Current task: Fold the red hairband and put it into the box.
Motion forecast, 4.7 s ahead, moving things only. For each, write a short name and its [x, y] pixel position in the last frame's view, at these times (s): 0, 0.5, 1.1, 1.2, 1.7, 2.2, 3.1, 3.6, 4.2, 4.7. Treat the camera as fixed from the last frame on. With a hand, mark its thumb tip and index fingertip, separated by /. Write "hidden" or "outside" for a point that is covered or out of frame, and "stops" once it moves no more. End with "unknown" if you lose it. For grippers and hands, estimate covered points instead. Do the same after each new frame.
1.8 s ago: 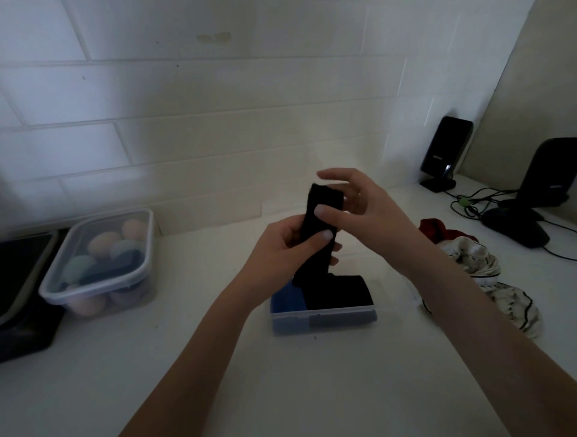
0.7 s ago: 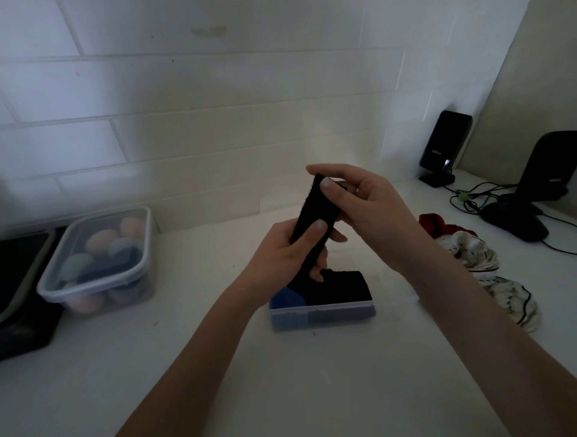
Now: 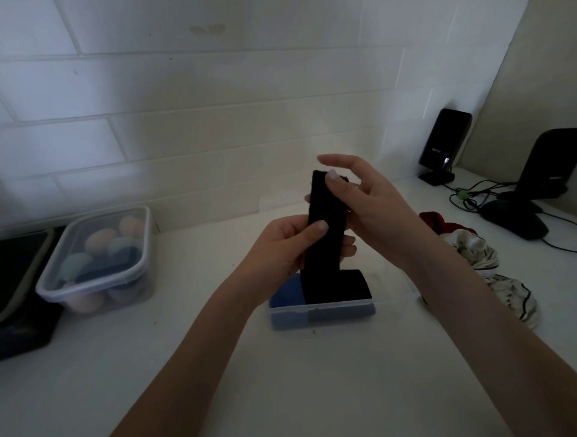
black fabric hairband: [325, 223] [326, 215] [332, 189] [329, 191] [284, 231] [300, 219] [319, 229] [380, 246] [381, 285] [378, 284]
left hand: [326, 224]/[346, 223] [333, 247]/[338, 232] [305, 211]/[279, 221] [299, 205]/[299, 229] [290, 210]/[302, 210] [298, 217]/[305, 196] [322, 228]/[332, 221] [327, 227]/[333, 226] [331, 249]/[341, 251] [331, 252]/[341, 254]
right hand: [326, 174]/[317, 163] [316, 195]/[306, 185] [312, 206]/[307, 180] [307, 208]/[300, 182] [287, 259]/[270, 237] [296, 208]/[313, 217] [312, 205]/[305, 199] [370, 224]/[377, 215] [370, 272]/[361, 265] [374, 292]/[352, 277]

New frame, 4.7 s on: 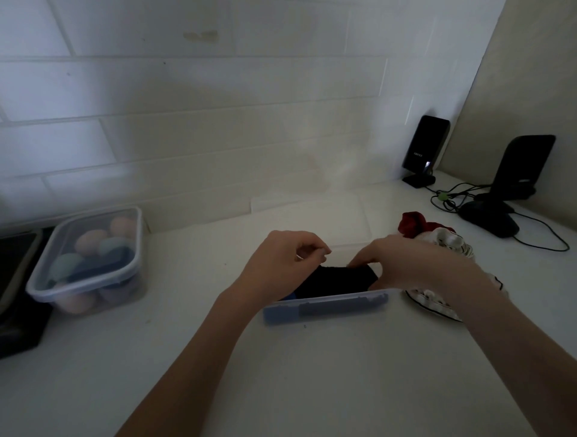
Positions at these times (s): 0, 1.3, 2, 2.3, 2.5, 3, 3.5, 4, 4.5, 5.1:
red scrunchie hairband: [418, 224] [372, 195] [301, 214] [288, 206] [289, 207] [295, 218] [296, 221] [301, 248] [293, 277] [292, 281]
left hand: [321, 250]/[330, 251] [312, 235]/[322, 234] [275, 200]/[290, 197] [277, 206]/[278, 178] [292, 224]/[278, 177] [295, 228]/[293, 198] [296, 243]/[300, 200] [309, 254]/[299, 220] [286, 284]/[290, 263] [289, 288]/[282, 259]
right hand: [361, 287]/[340, 273] [378, 179]/[387, 180] [313, 194]/[326, 187] [290, 230]/[294, 187] [289, 227]/[280, 185] [308, 206]/[305, 187] [300, 230]/[282, 196] [298, 252]/[284, 227] [297, 291]/[283, 264] [289, 299]/[282, 266]

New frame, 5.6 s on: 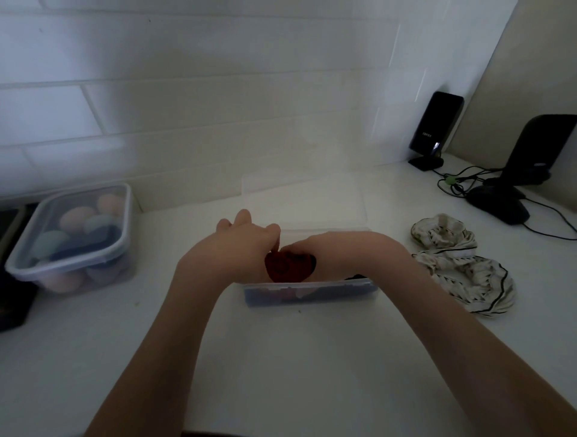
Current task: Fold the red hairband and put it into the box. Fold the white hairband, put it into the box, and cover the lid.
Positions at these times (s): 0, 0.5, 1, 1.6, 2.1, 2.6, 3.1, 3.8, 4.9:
white patterned scrunchie hairband: [462, 263] [462, 263] [435, 269] [347, 202] [297, 204] [278, 210] [281, 199] [317, 205] [318, 209]
left hand: [283, 270]/[274, 245] [271, 228]/[265, 215] [288, 221]/[288, 221] [327, 223]/[321, 185] [278, 176]/[302, 179] [281, 189]/[288, 172] [269, 183]/[288, 158] [266, 191]/[257, 223] [260, 182]/[256, 187]
right hand: [284, 286]/[278, 267] [324, 256]/[307, 233] [403, 245]/[394, 229] [333, 159]/[320, 133] [347, 167]/[326, 144] [293, 174]/[286, 208] [304, 197]/[294, 205] [359, 136]/[375, 154] [370, 181]/[368, 179]

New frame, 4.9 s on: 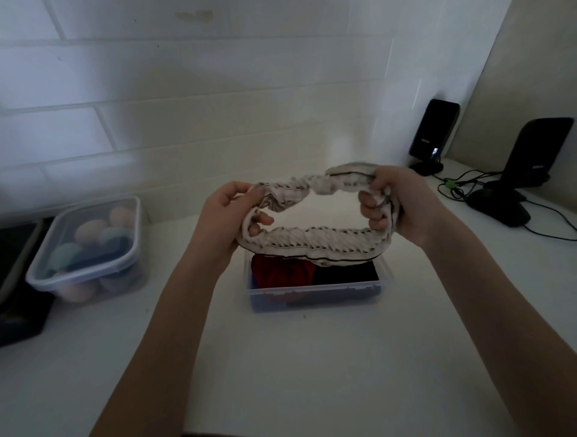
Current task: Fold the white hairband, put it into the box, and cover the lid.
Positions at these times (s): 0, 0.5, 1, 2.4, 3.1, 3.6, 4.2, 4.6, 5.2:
white patterned scrunchie hairband: [318, 216] [309, 210] [252, 215] [298, 209] [335, 246] [336, 256] [332, 269] [327, 270] [335, 273]
left hand: [263, 192]/[260, 197] [250, 176]/[245, 210] [232, 178]/[238, 134] [270, 190]/[277, 193] [322, 270]/[328, 210] [319, 275]/[323, 237] [326, 278]/[325, 244] [317, 282]/[317, 242] [308, 292]/[315, 241]
right hand: [368, 188]/[366, 186] [368, 153]/[376, 171] [279, 233]/[278, 227] [321, 197]/[311, 183] [344, 240]/[329, 218] [355, 273]/[338, 243] [348, 269]/[332, 249] [360, 272]/[344, 265] [350, 273]/[329, 245]

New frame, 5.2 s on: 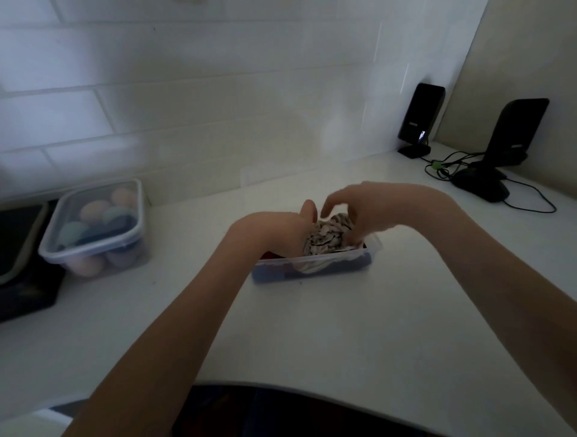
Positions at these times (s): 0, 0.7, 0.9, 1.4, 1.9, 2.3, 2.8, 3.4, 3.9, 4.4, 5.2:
red scrunchie hairband: [270, 256] [270, 256] [270, 256] [270, 256] [270, 256] [270, 256] [270, 256] [270, 256] [270, 256] [248, 239] [219, 216]
white patterned scrunchie hairband: [328, 238] [329, 249] [331, 249] [328, 257] [330, 255] [329, 252] [323, 252] [323, 252] [323, 252] [323, 252] [264, 213]
clear plastic box with hinged lid: [312, 253] [312, 253] [312, 253] [312, 253] [312, 253] [312, 253] [312, 253] [302, 243] [303, 241] [304, 243] [264, 218]
left hand: [304, 262]/[309, 216] [304, 265]/[310, 219] [305, 265]/[311, 218] [308, 249]/[309, 223] [305, 248]/[296, 233] [300, 249]/[292, 231] [277, 209]/[283, 204] [242, 205]/[248, 196] [261, 232]/[246, 221] [293, 248]/[283, 227] [269, 238]/[251, 210]
right hand: [342, 242]/[322, 218] [351, 243]/[336, 228] [345, 234]/[339, 230] [354, 246]/[328, 224] [352, 242]/[333, 222] [354, 242]/[336, 224] [354, 215]/[345, 199] [359, 194]/[348, 189] [339, 222]/[336, 208] [323, 247]/[325, 215] [278, 228]/[269, 202]

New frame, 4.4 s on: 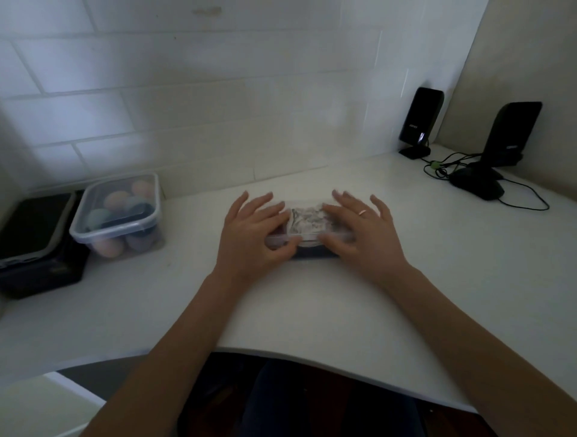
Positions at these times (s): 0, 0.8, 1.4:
red scrunchie hairband: [253, 224] [227, 203] [164, 183]
white patterned scrunchie hairband: [308, 223] [269, 195] [197, 171]
clear plastic box with hinged lid: [305, 232] [269, 209] [212, 189]
left hand: [295, 235]/[286, 217] [274, 227]/[257, 202] [225, 201]/[205, 175]
right hand: [322, 234]/[325, 207] [281, 218]/[274, 195] [231, 192]/[217, 181]

